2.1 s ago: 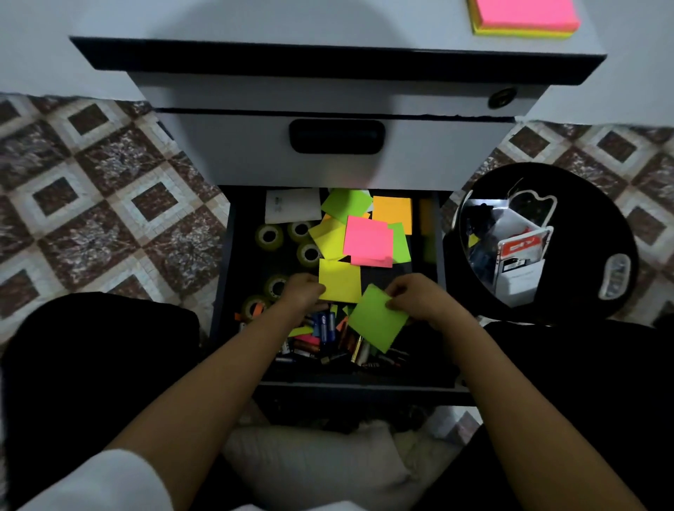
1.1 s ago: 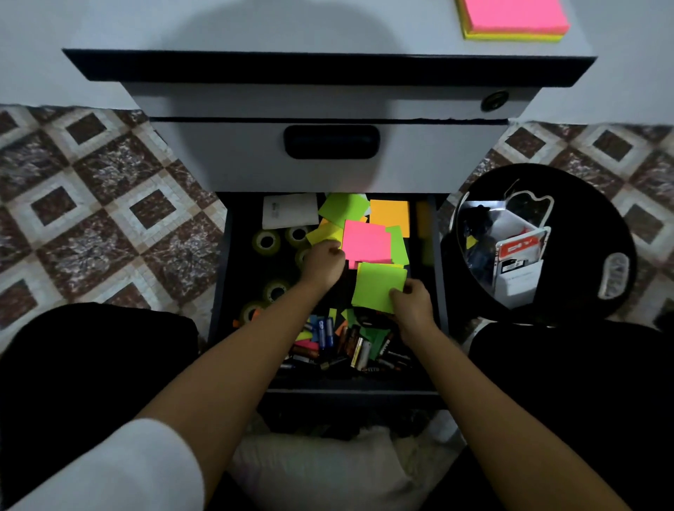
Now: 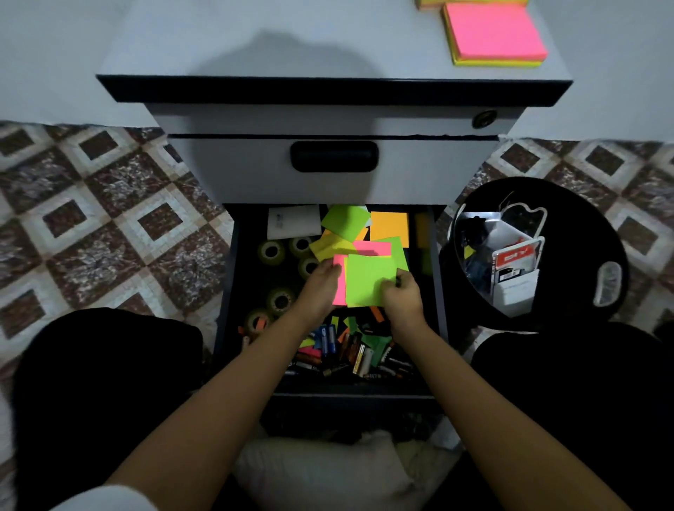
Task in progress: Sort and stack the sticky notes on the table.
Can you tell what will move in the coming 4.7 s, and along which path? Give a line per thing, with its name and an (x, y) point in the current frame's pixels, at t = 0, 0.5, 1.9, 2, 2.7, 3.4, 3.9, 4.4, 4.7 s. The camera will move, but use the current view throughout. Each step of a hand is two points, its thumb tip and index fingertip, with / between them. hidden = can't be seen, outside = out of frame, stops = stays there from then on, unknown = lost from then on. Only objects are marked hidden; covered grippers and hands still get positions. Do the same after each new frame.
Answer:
green sticky note pad: (372, 280) (357, 275) (487, 13) (485, 18) (493, 23) (500, 30) stops
yellow sticky note pad: (330, 245) (330, 245) (330, 245) (330, 245) (330, 245) (330, 245) (330, 245) (338, 251) (343, 254)
pink sticky note pad: (373, 249) (373, 249) (373, 249) (373, 249) (373, 249) (373, 249) (373, 249) (361, 258) (363, 270)
left hand: (339, 267)/(348, 263) (340, 273)/(341, 245) (457, 5)/outside (458, 9)/outside (437, 27)/(455, 27) (339, 191)/(345, 162) (319, 263)/(319, 247) (328, 248)/(318, 233) (332, 259)/(320, 234)
right hand: (386, 281)/(390, 271) (375, 285)/(383, 252) (534, 10)/outside (529, 16)/(525, 4) (543, 32)/(534, 20) (405, 191)/(413, 155) (353, 270)/(355, 251) (363, 258)/(373, 233) (362, 268)/(378, 243)

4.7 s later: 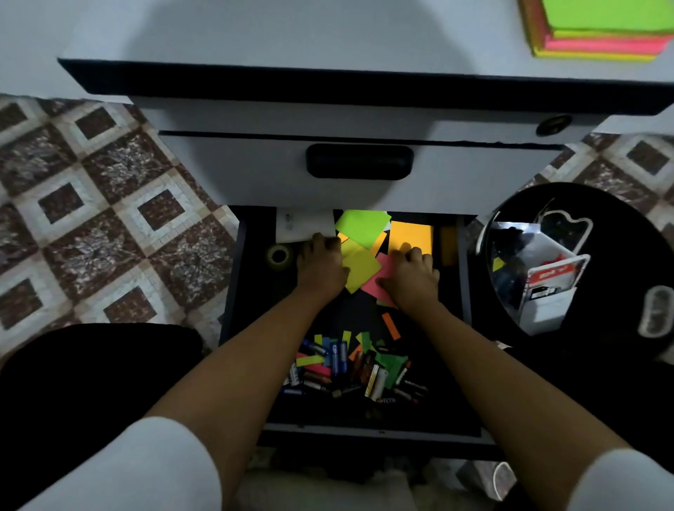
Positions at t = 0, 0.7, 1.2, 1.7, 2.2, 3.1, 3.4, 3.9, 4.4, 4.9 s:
yellow sticky note pad: (359, 266) (338, 285) hidden hidden hidden hidden hidden hidden hidden hidden
pink sticky note pad: (380, 281) (374, 286) (343, 298) (331, 297) (328, 296) hidden hidden hidden hidden hidden
green sticky note pad: hidden hidden (413, 288) (391, 297) (369, 281) (327, 292) (328, 294) (325, 297) (324, 292) hidden
orange sticky note pad: (411, 237) (411, 237) (411, 237) (411, 237) (411, 237) (410, 242) (402, 268) (383, 290) (388, 278) (364, 286)
left hand: (346, 266)/(333, 238) (334, 289)/(341, 272) (329, 293)/(326, 277) (316, 293)/(316, 280) (315, 295)/(317, 284) (315, 295)/(311, 280) (317, 296)/(314, 281) (314, 299)/(312, 284) (311, 295)/(309, 279) (350, 283)/(351, 273)
right hand: (379, 278)/(397, 250) (393, 278)/(393, 271) (382, 282)/(386, 269) (397, 294)/(413, 266) (389, 278)/(383, 273) (397, 280)/(403, 243) (384, 305)/(393, 278) (385, 291)/(390, 251) (399, 251)/(401, 252) (385, 273)/(385, 257)

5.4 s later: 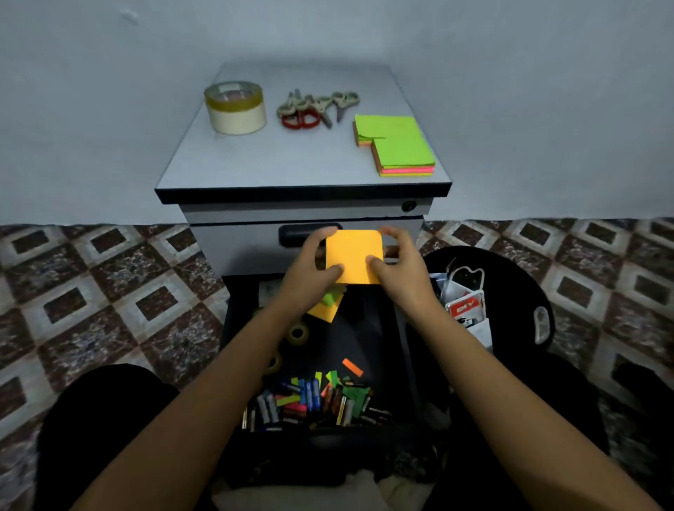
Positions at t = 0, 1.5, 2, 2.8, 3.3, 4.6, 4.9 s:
orange sticky note pad: (354, 256) (399, 148) (402, 147) (408, 148) stops
green sticky note pad: (333, 295) (333, 295) (333, 295) (333, 295) (333, 295) (324, 334) (329, 349)
wide white note pad: (270, 292) (270, 292) (270, 292) (270, 292) (270, 292) (277, 319) (276, 319)
small yellowish tape roll: (297, 334) (297, 334) (297, 334) (297, 334) (297, 334) (307, 350) (306, 353)
left hand: (340, 265)/(337, 226) (375, 155)/(386, 153) (377, 158)/(384, 156) (306, 301)/(310, 287) (298, 315)/(293, 293) (295, 348)/(295, 332) (295, 345)/(295, 331)
right hand: (371, 252)/(379, 223) (429, 142)/(425, 149) (423, 147)/(415, 158) (342, 298)/(345, 280) (324, 318)/(327, 294) (321, 313)/(318, 291) (329, 329)/(324, 303)

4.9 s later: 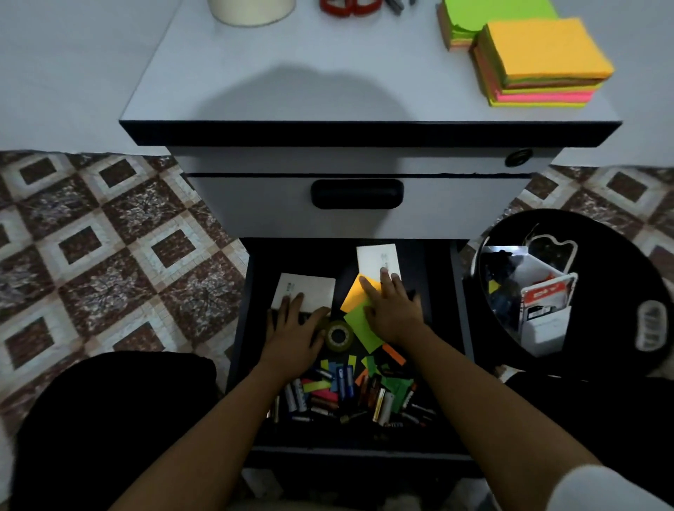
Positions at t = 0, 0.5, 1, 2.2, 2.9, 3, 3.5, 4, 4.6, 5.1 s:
green sticky note pad: (364, 327) (373, 337) (379, 332) (378, 302) (393, 295) (394, 294) (380, 301) (391, 277) (527, 97) (550, 18)
orange sticky note pad: (358, 294) (370, 311) (372, 307) hidden hidden hidden (379, 322) (392, 308) (515, 160) hidden
small white note pad: (378, 262) (394, 288) (397, 288) (397, 288) (395, 274) (396, 273) hidden hidden hidden hidden
left hand: (326, 329)/(325, 306) (331, 327)/(326, 320) (358, 324)/(360, 306) (366, 297)/(362, 294) (367, 299)/(381, 297) (368, 298)/(384, 297) (356, 297)/(361, 297) (364, 268)/(370, 261) (466, 94)/(479, 80) (496, 24)/(493, 19)
right hand: (366, 306)/(361, 273) (384, 320)/(391, 293) (389, 342)/(399, 316) (391, 309)/(402, 303) (418, 296)/(413, 299) (416, 296)/(412, 300) (394, 296)/(397, 298) (412, 274)/(411, 268) (579, 80)/(574, 75) outside

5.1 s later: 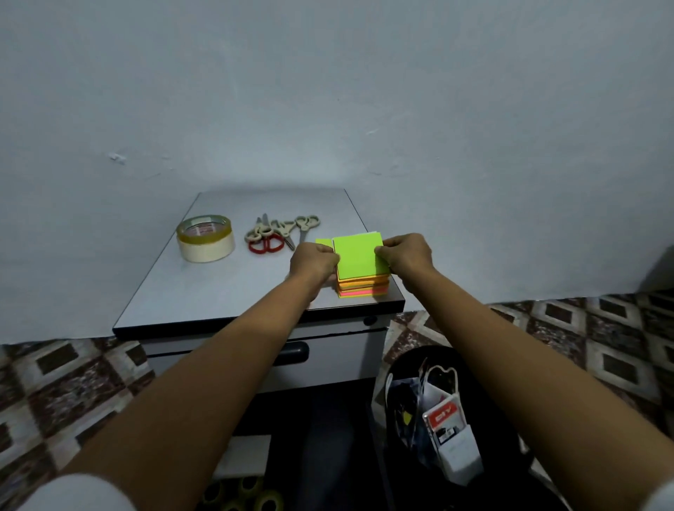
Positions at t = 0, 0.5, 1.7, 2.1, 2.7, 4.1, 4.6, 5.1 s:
wide white note pad: (243, 456) (243, 456) (243, 456) (243, 456) (241, 453) (287, 339) (323, 226) (340, 232)
left hand: (335, 260)/(335, 256) (345, 262)/(334, 253) (301, 361)/(296, 332) (245, 449)/(240, 429) (234, 464)/(225, 443) (262, 348)/(259, 317) (297, 232)/(298, 211) (310, 237)/(316, 220)
right hand: (376, 247)/(379, 246) (375, 254)/(379, 252) (330, 339)/(345, 302) (272, 441)/(281, 410) (261, 456)/(268, 438) (320, 337)/(317, 305) (356, 229)/(360, 206) (365, 239)/(364, 224)

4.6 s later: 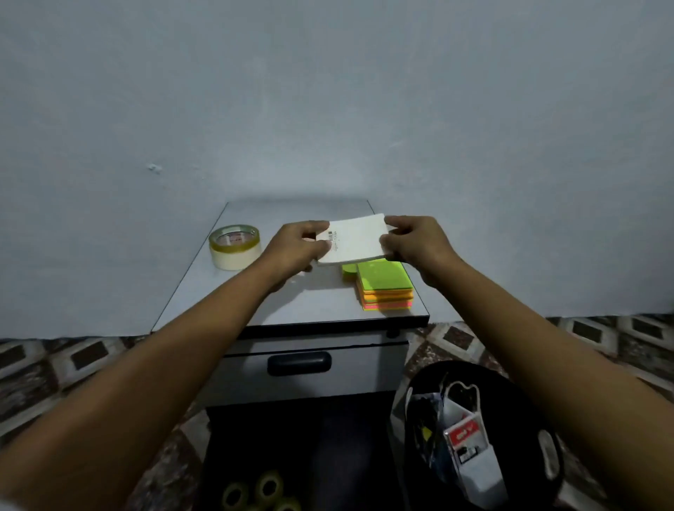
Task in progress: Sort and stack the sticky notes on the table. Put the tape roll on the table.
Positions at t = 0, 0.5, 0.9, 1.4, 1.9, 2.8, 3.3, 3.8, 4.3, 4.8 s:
wide white note pad: (352, 239) (365, 243) (363, 254) stops
small yellowish tape roll: (270, 487) (270, 487) (270, 487) (270, 487) (270, 487) (270, 487) (271, 485) (264, 461) (261, 451) (239, 376)
small yellowish tape roll: (288, 506) (288, 506) (288, 506) (288, 506) (288, 506) (288, 506) (288, 506) outside (297, 484) (282, 373)
left hand: (327, 244)/(328, 223) (336, 248)/(342, 231) (338, 259)/(339, 247) (339, 246)/(336, 230) (277, 319)/(279, 293) outside/(260, 480) (280, 507)/(274, 460) (262, 481)/(263, 438) (262, 468)/(261, 422) (243, 392)/(242, 350)
right hand: (383, 243)/(387, 220) (389, 252)/(388, 236) (386, 261)/(385, 251) (375, 229)/(377, 219) (300, 314)/(300, 288) outside/(299, 484) outside/(302, 488) outside/(292, 484) (293, 507)/(300, 463) (273, 391)/(285, 349)

